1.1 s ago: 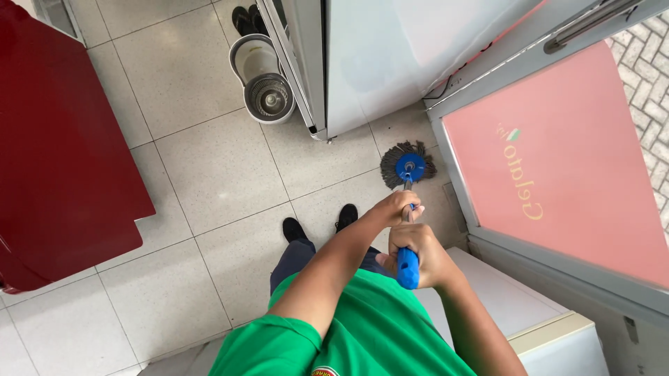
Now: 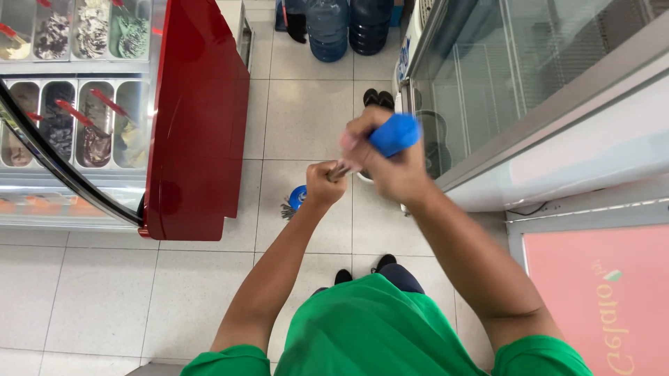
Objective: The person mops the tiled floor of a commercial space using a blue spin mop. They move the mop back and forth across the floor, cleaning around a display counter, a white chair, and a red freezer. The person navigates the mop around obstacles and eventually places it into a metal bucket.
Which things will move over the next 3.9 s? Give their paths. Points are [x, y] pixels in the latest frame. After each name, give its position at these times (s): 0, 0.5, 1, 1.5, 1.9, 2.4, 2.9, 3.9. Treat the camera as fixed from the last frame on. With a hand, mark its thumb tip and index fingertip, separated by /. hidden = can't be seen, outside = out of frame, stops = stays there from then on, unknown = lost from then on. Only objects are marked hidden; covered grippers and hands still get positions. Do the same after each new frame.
blue spin mop with metal handle: [337, 173] [420, 61] [419, 34] [415, 52] [434, 40] [442, 54] [440, 51] [434, 33]
left hand: [337, 173]/[330, 182] [438, 87]/[427, 85] [431, 70]/[423, 70] [424, 90]/[422, 86] [437, 63]/[437, 52] [420, 91]/[421, 83] [371, 85]/[371, 83] [324, 93]/[326, 95]
right hand: [343, 138]/[347, 145] outside outside outside outside [478, 16]/[481, 15] [460, 15]/[485, 3] [445, 5]/outside

